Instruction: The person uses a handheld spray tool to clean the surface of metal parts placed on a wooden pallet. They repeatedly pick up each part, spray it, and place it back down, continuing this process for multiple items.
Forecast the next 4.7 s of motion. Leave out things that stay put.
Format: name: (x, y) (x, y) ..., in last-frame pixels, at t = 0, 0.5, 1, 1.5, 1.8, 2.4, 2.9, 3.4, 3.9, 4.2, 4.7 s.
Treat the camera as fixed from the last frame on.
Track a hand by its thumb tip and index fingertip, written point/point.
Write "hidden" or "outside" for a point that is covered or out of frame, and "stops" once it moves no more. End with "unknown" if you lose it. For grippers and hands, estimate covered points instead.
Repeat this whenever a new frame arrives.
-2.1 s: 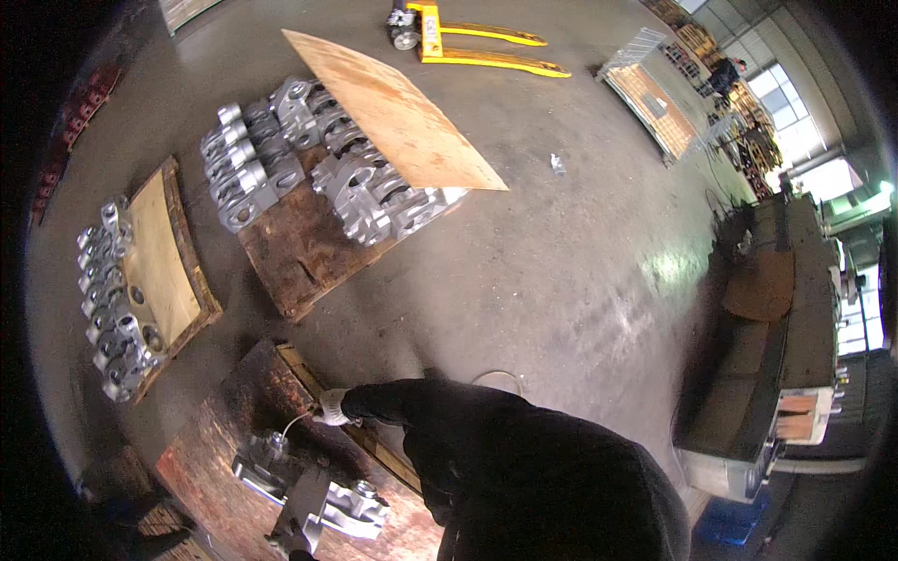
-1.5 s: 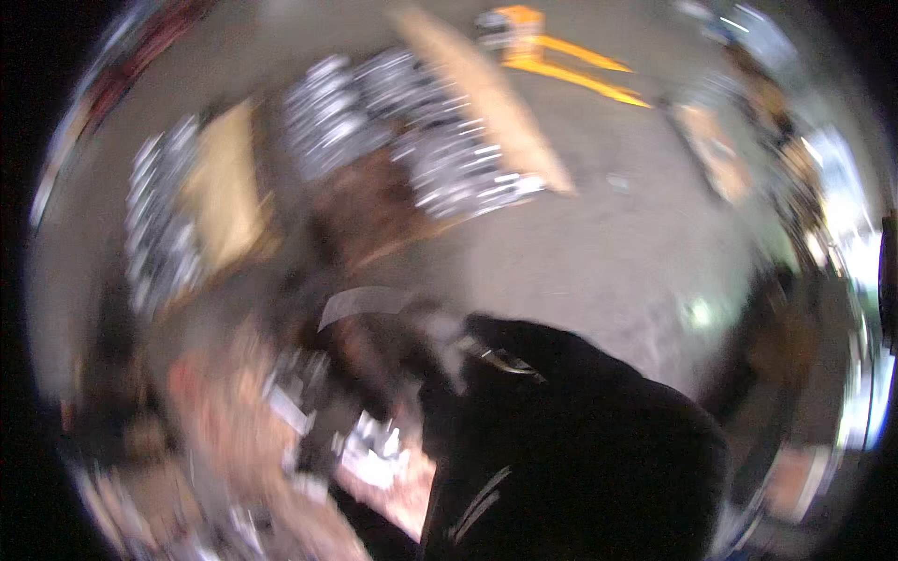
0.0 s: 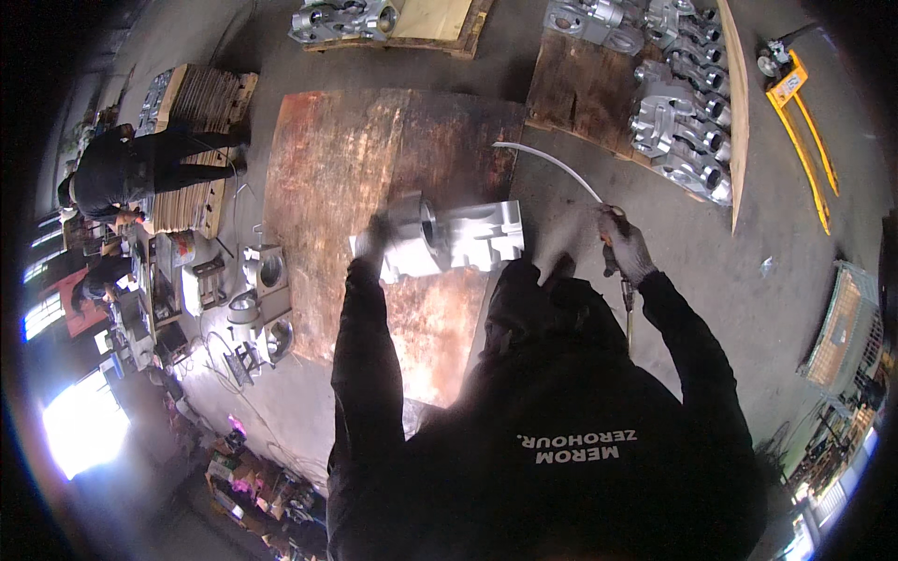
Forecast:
air spray gun with long curved nozzle: (606, 217) (544, 262) (536, 271) (532, 275) (532, 274) (534, 284) (527, 281) (566, 281) (543, 296) (543, 274) (523, 275)
left hand: (383, 221)/(385, 222) (397, 258)/(375, 202) (406, 250)/(386, 194) (404, 251)/(383, 195) (403, 250)/(383, 194) (412, 235)/(391, 180) (390, 243)/(372, 185) (405, 243)/(388, 189) (415, 248)/(396, 194) (419, 246)/(406, 192) (424, 248)/(409, 189)
right hand: (601, 229)/(594, 239) (541, 270)/(537, 276) (534, 272)/(538, 291) (529, 276)/(534, 294) (528, 272)/(532, 288) (526, 293)/(523, 300) (516, 284)/(517, 298) (565, 288)/(561, 292) (540, 302)/(542, 320) (545, 279)/(546, 298) (526, 285)/(522, 283)

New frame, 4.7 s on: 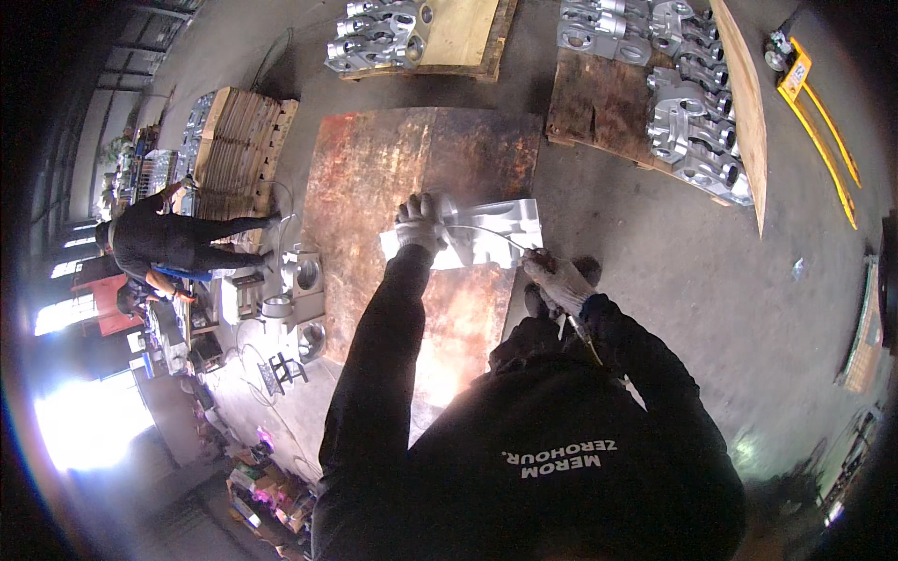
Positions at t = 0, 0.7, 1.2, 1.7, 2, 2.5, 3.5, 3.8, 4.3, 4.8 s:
air spray gun with long curved nozzle: (532, 258) (538, 256) (548, 232) (535, 226) (558, 253) (552, 250) (586, 264) (596, 273) (543, 240) (641, 220)
left hand: (442, 248)/(423, 193) (440, 248)/(418, 194) (443, 249)/(421, 195) (441, 249)/(420, 197) (442, 250)/(420, 196) (441, 251)/(426, 196) (444, 229)/(433, 191) (453, 237)/(427, 189) (454, 239)/(420, 192) (447, 224)/(416, 196)
right hand: (534, 266)/(532, 267) (535, 261)/(541, 279) (544, 232)/(548, 248) (533, 223)/(543, 249) (553, 254)/(561, 270) (550, 248)/(559, 268) (587, 265)/(591, 265) (596, 271)/(598, 256) (544, 252)/(552, 240) (635, 237)/(636, 230)

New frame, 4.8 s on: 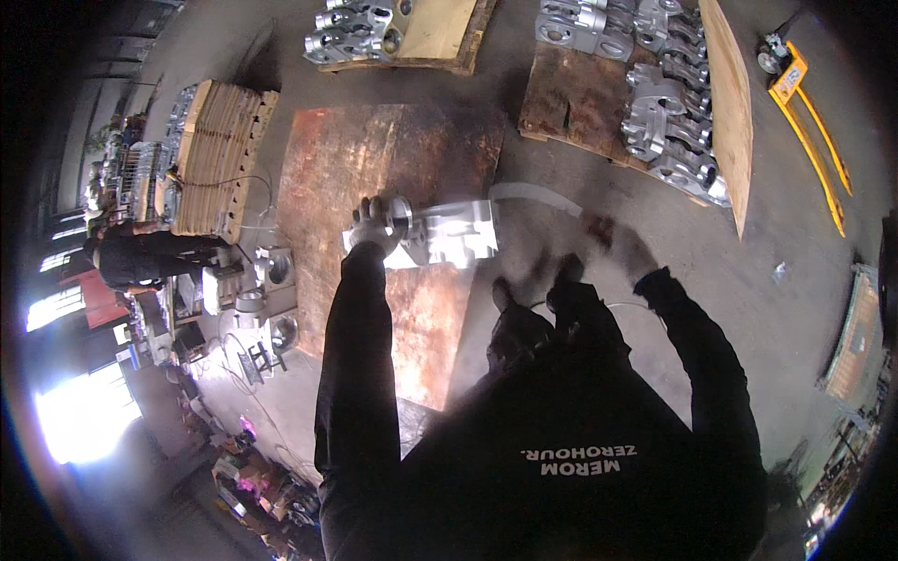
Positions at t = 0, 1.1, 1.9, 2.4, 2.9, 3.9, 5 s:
air spray gun with long curved nozzle: (595, 224) (577, 259) (579, 264) (568, 255) (562, 261) (592, 261) (590, 280)
left hand: (401, 226)/(372, 198) (402, 223)/(373, 201) (382, 247)/(358, 210) (394, 244)/(359, 215) (381, 248)/(356, 216) (389, 227)/(363, 206) (393, 172)/(388, 187)
right hand: (587, 242)/(590, 234) (572, 259)/(577, 277) (568, 260)/(574, 280) (562, 258)/(564, 270) (560, 257)/(566, 266) (589, 264)/(589, 277) (584, 283)/(582, 286)

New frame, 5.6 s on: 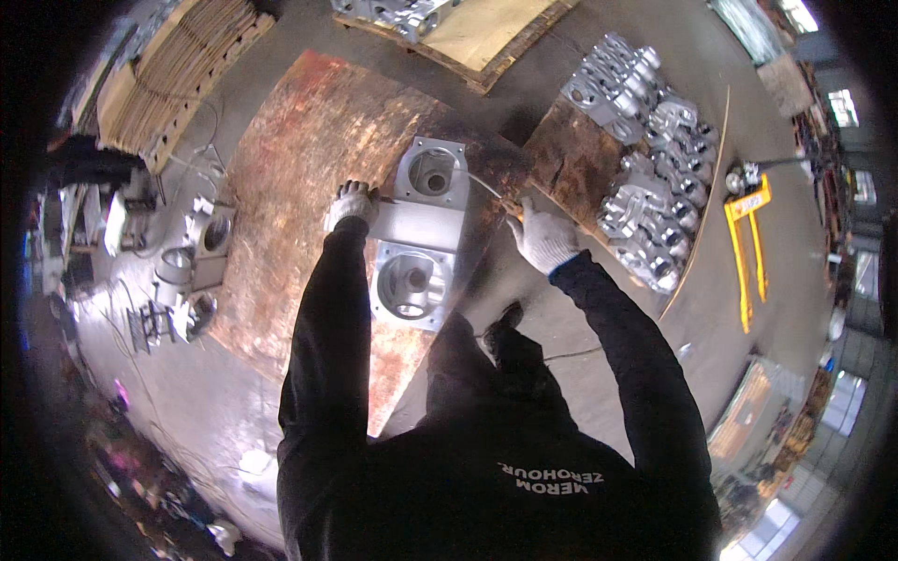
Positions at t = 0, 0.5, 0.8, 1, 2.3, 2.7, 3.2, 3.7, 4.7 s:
silver machined metal housing: (420, 229) (421, 224) (422, 226) (411, 242) stops
air spray gun with long curved nozzle: (512, 209) (461, 176) (466, 160) (473, 159) (431, 307) (428, 314) (506, 357) (478, 406) (445, 400)
left hand: (378, 190)/(365, 186) (457, 306)/(447, 292) (448, 301)/(444, 293) (425, 319)/(423, 307) (387, 455)/(381, 449) (376, 466)/(374, 462) (345, 445)/(342, 437) (319, 442)/(317, 437) (303, 419)/(300, 408)
right hand: (514, 220)/(529, 206) (464, 184)/(472, 173) (468, 172)/(477, 153) (475, 174)/(484, 154) (434, 311)/(438, 298) (426, 328)/(432, 306) (511, 366)/(524, 349) (476, 408)/(472, 408) (440, 399)/(433, 401)

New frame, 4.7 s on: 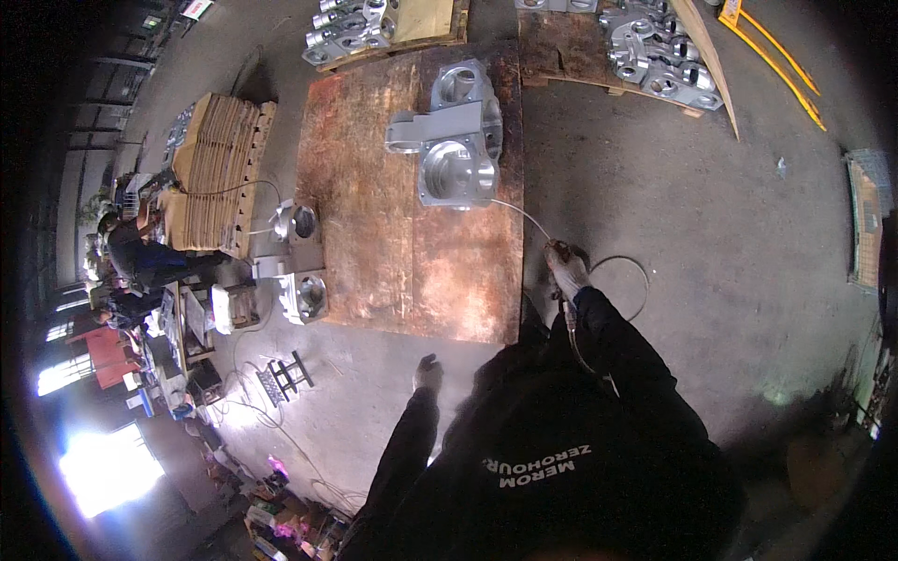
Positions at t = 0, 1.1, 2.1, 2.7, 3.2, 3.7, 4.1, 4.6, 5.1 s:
air spray gun with long curved nozzle: (556, 248) (548, 245) (588, 209) (596, 192) (573, 188) (603, 184) (588, 175) (584, 170) (580, 169)
left hand: (437, 365)/(433, 357) (462, 223)/(450, 189) (486, 217)/(477, 193) (486, 358)/(471, 345) (474, 337)/(462, 326) (467, 274)/(459, 269) (455, 273)/(448, 270) (463, 279)/(454, 275) (467, 253)/(459, 252)
right hand: (547, 245)/(546, 259) (544, 244)/(542, 255) (581, 209)/(581, 212) (586, 188)/(588, 206) (569, 191)/(569, 209) (595, 184)/(595, 187) (582, 177)/(586, 194) (580, 170)/(588, 188) (577, 166)/(582, 179)

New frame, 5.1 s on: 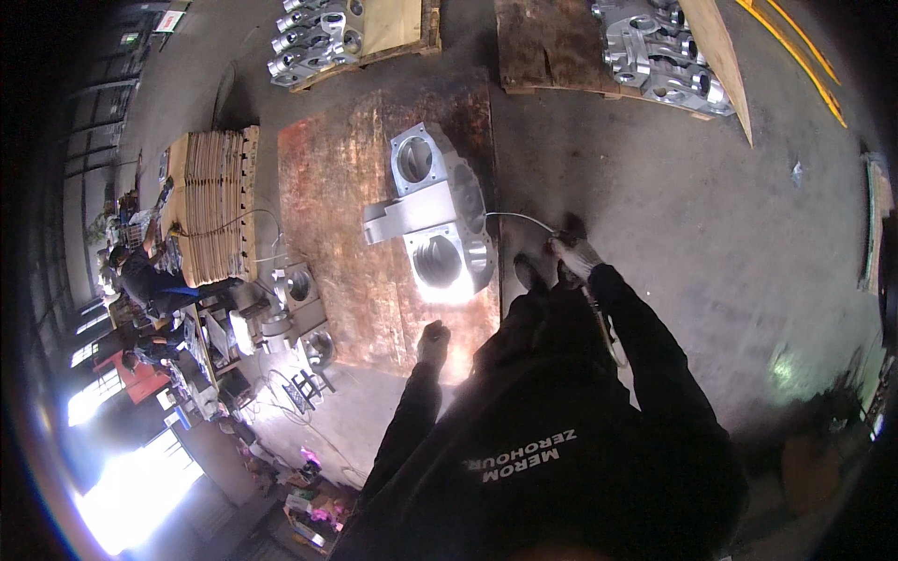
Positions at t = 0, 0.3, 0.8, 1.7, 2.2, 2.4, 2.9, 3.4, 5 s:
air spray gun with long curved nozzle: (558, 240) (552, 215) (548, 208) (561, 191) (556, 184) (545, 184) (553, 179) (548, 191) (551, 218)
left hand: (446, 329)/(439, 323) (449, 336)/(442, 329) (453, 345)/(445, 339) (453, 335)/(445, 329) (457, 338)/(449, 332) (458, 334)/(451, 329) (459, 328)/(451, 321) (461, 339)/(455, 335) (465, 347)/(456, 341)
right hand: (555, 240)/(561, 249) (547, 213)/(552, 231) (541, 207)/(546, 224) (549, 191)/(558, 209) (537, 186)/(543, 208) (544, 181)/(546, 192) (551, 181)/(554, 192) (540, 188)/(547, 206) (544, 222)/(551, 236)

